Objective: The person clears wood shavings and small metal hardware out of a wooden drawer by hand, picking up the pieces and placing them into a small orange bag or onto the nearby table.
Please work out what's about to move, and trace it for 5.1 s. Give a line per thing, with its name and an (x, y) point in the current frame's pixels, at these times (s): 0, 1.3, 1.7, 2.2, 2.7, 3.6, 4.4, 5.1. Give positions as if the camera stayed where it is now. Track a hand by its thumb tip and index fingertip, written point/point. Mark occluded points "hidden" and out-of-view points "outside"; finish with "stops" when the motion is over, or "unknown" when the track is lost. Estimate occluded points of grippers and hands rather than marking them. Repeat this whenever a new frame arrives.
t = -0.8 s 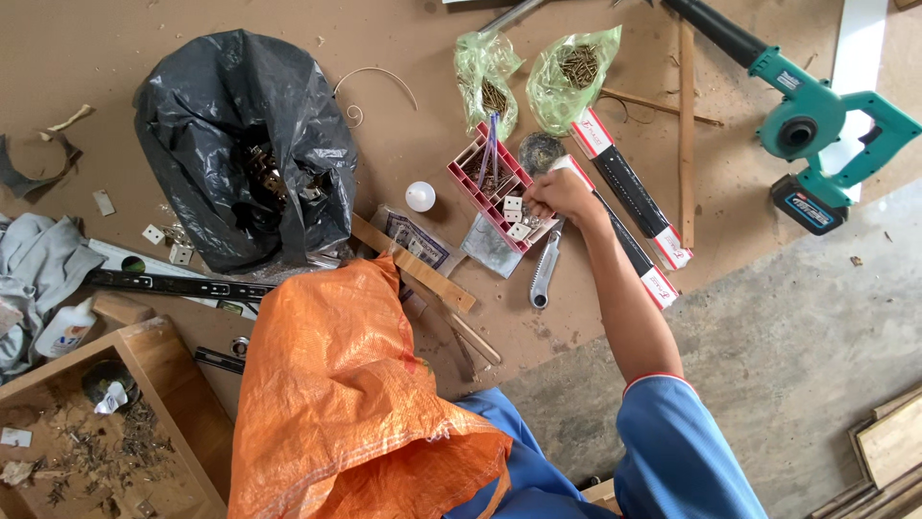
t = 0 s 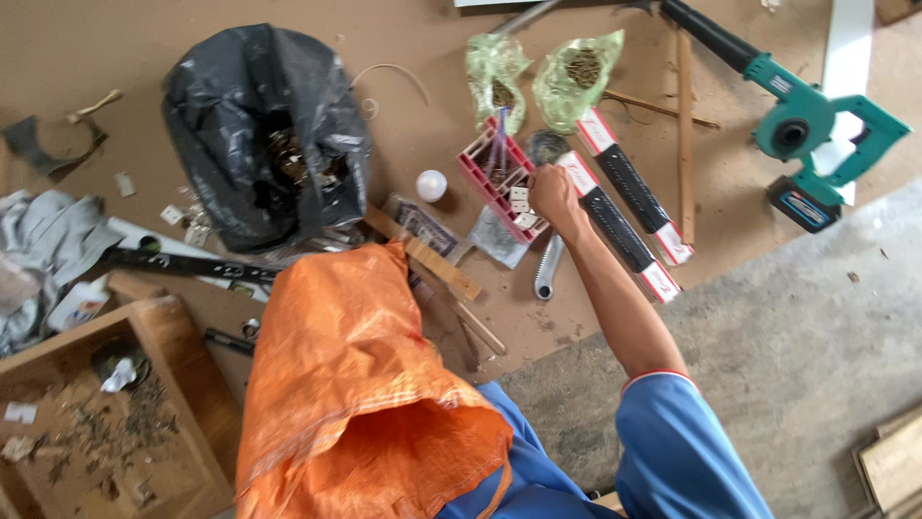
left hand: (361, 500)/(355, 517) (179, 363)/(184, 354) (128, 368)/(135, 385) (183, 357)/(180, 333) (170, 368)/(164, 358) (60, 363)/(81, 357) (89, 362)/(95, 349) (112, 373)/(105, 351)
right hand: (522, 191)/(516, 188) (545, 404)/(555, 382) (344, 425)/(350, 394) (258, 355)/(275, 332) (256, 356)/(271, 336) (261, 354)/(273, 342) (264, 353)/(281, 334) (257, 356)/(273, 341)

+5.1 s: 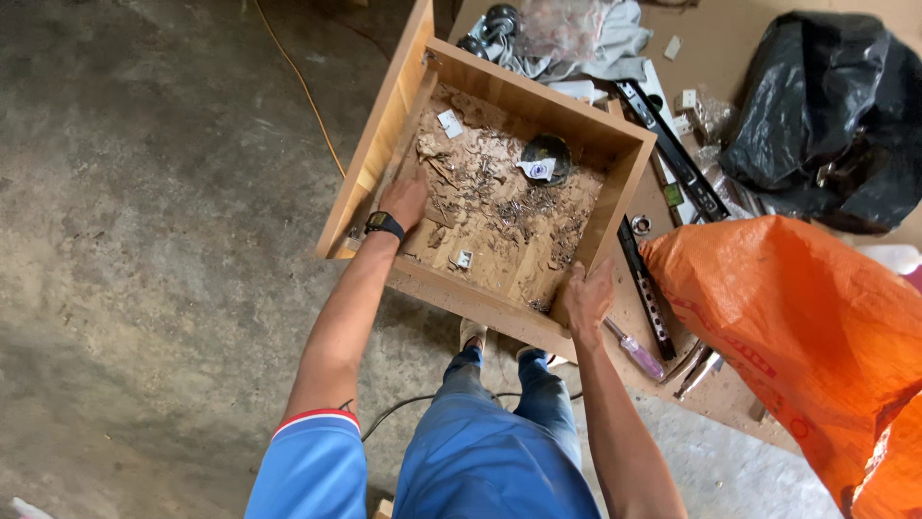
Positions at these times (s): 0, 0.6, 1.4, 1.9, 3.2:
crumpled beige scrap: (428, 146) (428, 146) (428, 146) (432, 93) (443, 108)
left hand: (422, 204)/(423, 180) (417, 182)/(424, 193) (421, 229)/(418, 237) (386, 223)/(391, 243) (398, 223)/(398, 231)
right hand: (576, 271)/(593, 267) (453, 222)/(449, 198) (436, 170)/(429, 136) (440, 104)/(450, 91) (482, 136)/(482, 125)

